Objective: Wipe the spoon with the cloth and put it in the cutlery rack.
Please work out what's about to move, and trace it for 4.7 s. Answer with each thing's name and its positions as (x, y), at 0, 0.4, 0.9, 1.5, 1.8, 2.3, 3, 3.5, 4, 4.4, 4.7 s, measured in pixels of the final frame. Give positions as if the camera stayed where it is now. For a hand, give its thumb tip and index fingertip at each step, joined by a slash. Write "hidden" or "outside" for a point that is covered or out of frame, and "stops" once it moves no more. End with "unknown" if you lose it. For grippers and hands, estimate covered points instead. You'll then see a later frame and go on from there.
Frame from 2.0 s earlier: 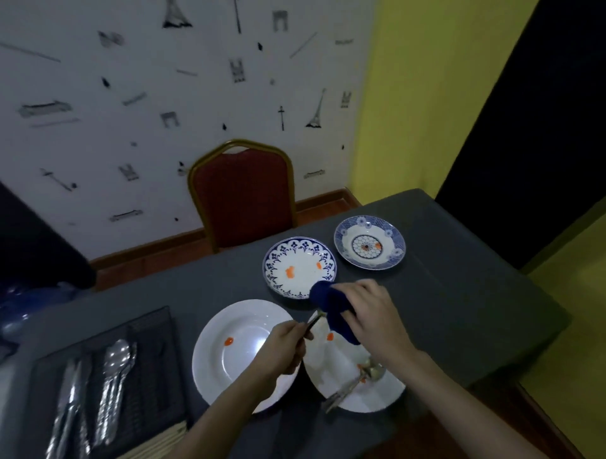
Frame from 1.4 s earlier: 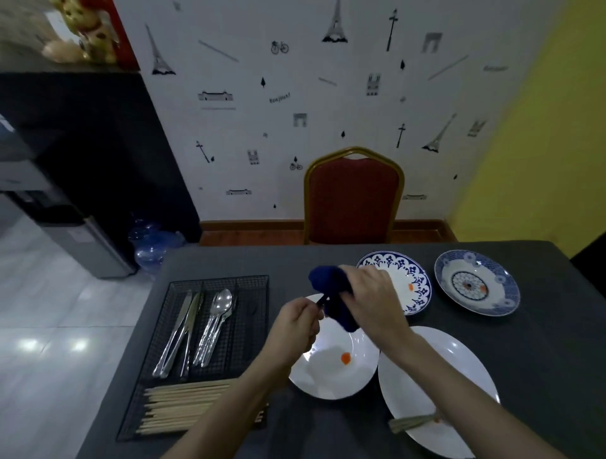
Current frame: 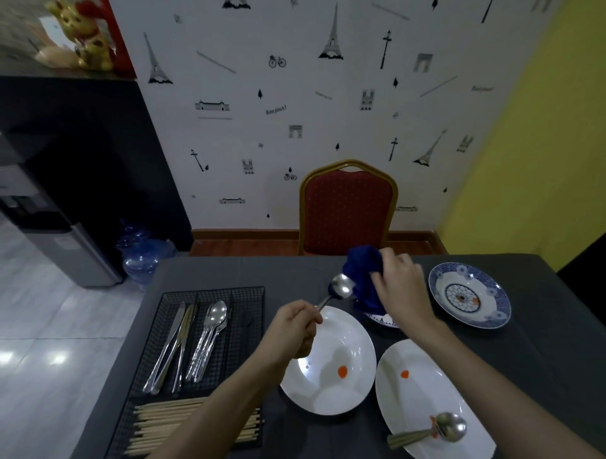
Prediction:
dark blue cloth: (364, 274) (346, 282) (336, 282) (323, 315) (319, 325) (330, 321) (458, 357) (543, 431) (478, 375) (391, 335) (363, 314)
metal spoon: (324, 302) (318, 298) (325, 300) (213, 331) (207, 340) (235, 329) (258, 337) stops
metal spoon: (425, 433) (425, 433) (425, 433) (425, 433) (425, 433) (425, 433) (425, 433) (431, 420) (404, 388) (379, 343) (352, 320)
left hand: (311, 311)/(321, 324) (309, 309)/(316, 320) (315, 302)/(322, 315) (206, 342)/(215, 351) (203, 348)/(208, 356) (231, 335)/(236, 344) (394, 358)/(388, 365) (431, 418)/(421, 422) (397, 383)/(395, 394) (369, 340)/(378, 353) (342, 323)/(350, 333)
right hand: (376, 273)/(378, 262) (361, 288)/(353, 265) (351, 292)/(341, 269) (333, 312)/(326, 298) (328, 322)/(321, 305) (338, 320)/(331, 303) (470, 362)/(467, 338) (557, 442)/(557, 416) (489, 376)/(486, 354) (405, 341)/(395, 320) (377, 310)/(370, 293)

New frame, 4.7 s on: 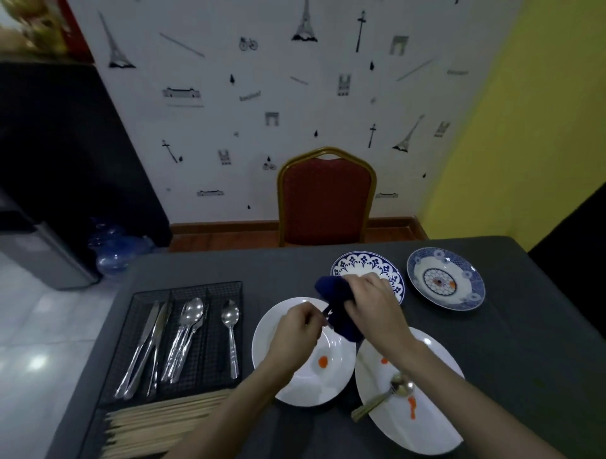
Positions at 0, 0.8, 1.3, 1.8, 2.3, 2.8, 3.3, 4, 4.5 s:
dark blue cloth: (338, 305) (321, 304) (355, 278) (334, 289) (329, 293) (366, 280) (318, 317) (428, 360) (451, 378)
metal spoon: (326, 312) (323, 309) (321, 307) (316, 302) (315, 306) (293, 285) (223, 329) stops
metal spoon: (383, 397) (383, 397) (383, 397) (383, 397) (383, 397) (383, 397) (383, 397) (386, 390) (383, 367)
left hand: (316, 315)/(325, 325) (306, 308)/(313, 316) (306, 311)/(315, 326) (306, 306)/(314, 318) (304, 310)/(310, 323) (284, 297)/(289, 310) (216, 352)/(218, 351) (381, 391)/(372, 384) (372, 366)/(368, 375)
right hand: (352, 300)/(344, 284) (333, 301)/(327, 284) (370, 279)/(367, 267) (349, 285)/(345, 271) (344, 290)/(340, 280) (376, 283)/(379, 271) (326, 310)/(327, 304) (441, 363)/(443, 354) (461, 377)/(466, 368)

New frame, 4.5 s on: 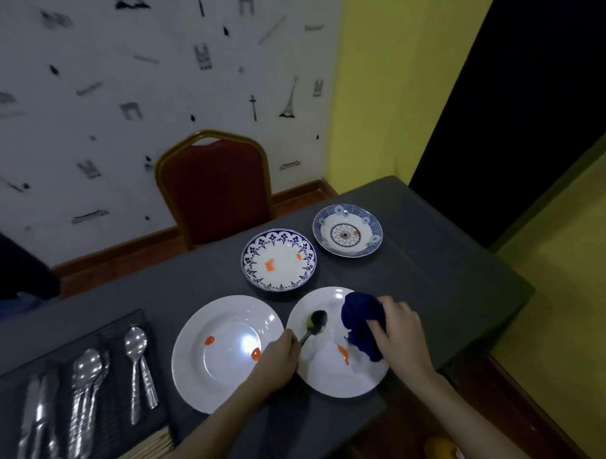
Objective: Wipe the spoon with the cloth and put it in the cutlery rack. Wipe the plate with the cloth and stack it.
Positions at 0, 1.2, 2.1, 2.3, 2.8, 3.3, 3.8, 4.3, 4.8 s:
dark blue cloth: (363, 322) (206, 297) (193, 303) (216, 284) (208, 302) (193, 298) (215, 270) (274, 310) (345, 306)
metal spoon: (305, 338) hidden hidden (191, 316) (197, 327) (186, 318) (176, 308) (129, 371) (134, 362)
left hand: (297, 340)/(296, 350) (192, 318)/(204, 327) (182, 317)/(192, 327) (181, 325)/(197, 335) (186, 319)/(194, 326) (172, 313)/(180, 322) (158, 323)/(161, 335) (126, 413)/(137, 409) (285, 386)/(285, 396)
right hand: (370, 317)/(372, 308) (218, 284)/(213, 277) (207, 296)/(200, 283) (232, 277)/(226, 265) (217, 295)/(204, 279) (204, 289)/(195, 275) (222, 257)/(222, 245) (276, 305)/(281, 296) (353, 309)/(350, 287)

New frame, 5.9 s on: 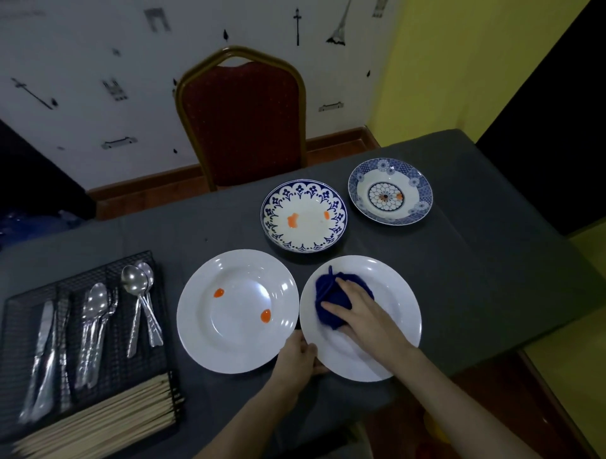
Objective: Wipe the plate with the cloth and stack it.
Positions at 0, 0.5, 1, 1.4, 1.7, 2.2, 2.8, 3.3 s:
dark blue cloth: (339, 297) (382, 326) (350, 285) (379, 321) (335, 303) (373, 322) (364, 288) (370, 328)
white plate: (360, 318) (358, 317) (361, 315) (369, 317) (370, 314) (368, 315) (369, 315) (402, 321)
left hand: (314, 342)/(317, 329) (315, 340)/(319, 330) (313, 338)/(319, 332) (312, 341)/(318, 342) (312, 340)/(317, 345) (311, 343)/(312, 352) (313, 343)/(315, 349) (338, 328)/(343, 316)
right hand: (342, 330)/(326, 307) (384, 356)/(368, 331) (359, 317)/(344, 297) (390, 348)/(364, 331) (349, 331)/(327, 313) (390, 348)/(366, 329) (375, 314)/(355, 297) (384, 352)/(360, 333)

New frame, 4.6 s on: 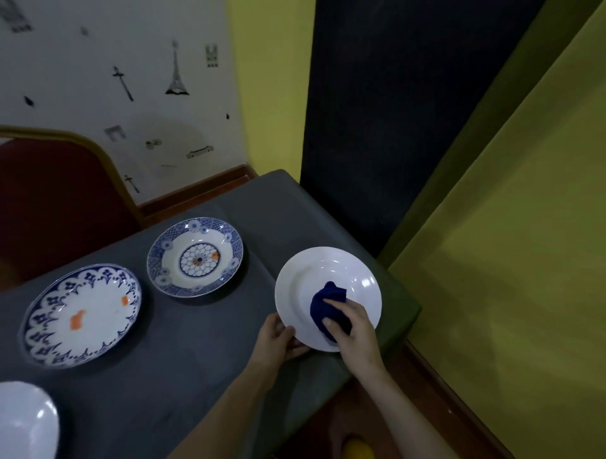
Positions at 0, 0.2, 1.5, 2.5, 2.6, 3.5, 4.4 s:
dark blue cloth: (329, 309) (298, 310) (58, 452) (123, 431) (95, 440) outside outside
white plate: (19, 423) (19, 423) outside outside outside outside outside
left hand: (293, 327)/(293, 319) (254, 339)/(259, 343) outside outside outside outside outside
right hand: (326, 320)/(324, 300) (295, 324)/(291, 303) outside (159, 448)/(138, 447) outside/(97, 456) outside outside

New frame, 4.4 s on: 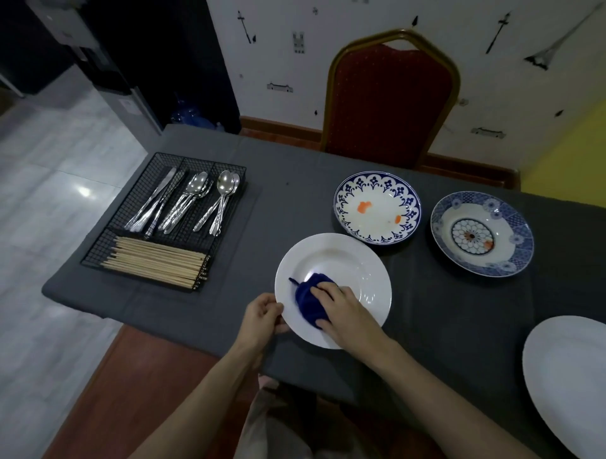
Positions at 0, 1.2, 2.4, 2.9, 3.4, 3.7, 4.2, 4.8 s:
dark blue cloth: (313, 298) (326, 275) (605, 413) outside (555, 373) (476, 310) (432, 305) (373, 308)
white plate: (333, 290) (333, 296) outside (602, 398) stops
white dish with dark blue patterned rim: (377, 207) (377, 207) (377, 207) (377, 207) (377, 207) (377, 207) (371, 227) (353, 322)
left hand: (280, 306)/(287, 303) (287, 309)/(288, 294) (558, 394)/(565, 380) (557, 384)/(557, 361) (463, 337)/(454, 346) (370, 246)/(368, 252) (346, 257)/(347, 248) (311, 312)/(313, 317)
right hand: (316, 317)/(311, 284) (326, 291)/(325, 259) (585, 426)/outside outside (537, 384)/(569, 355) (465, 323)/(486, 291) (424, 323)/(436, 286) (370, 324)/(370, 287)

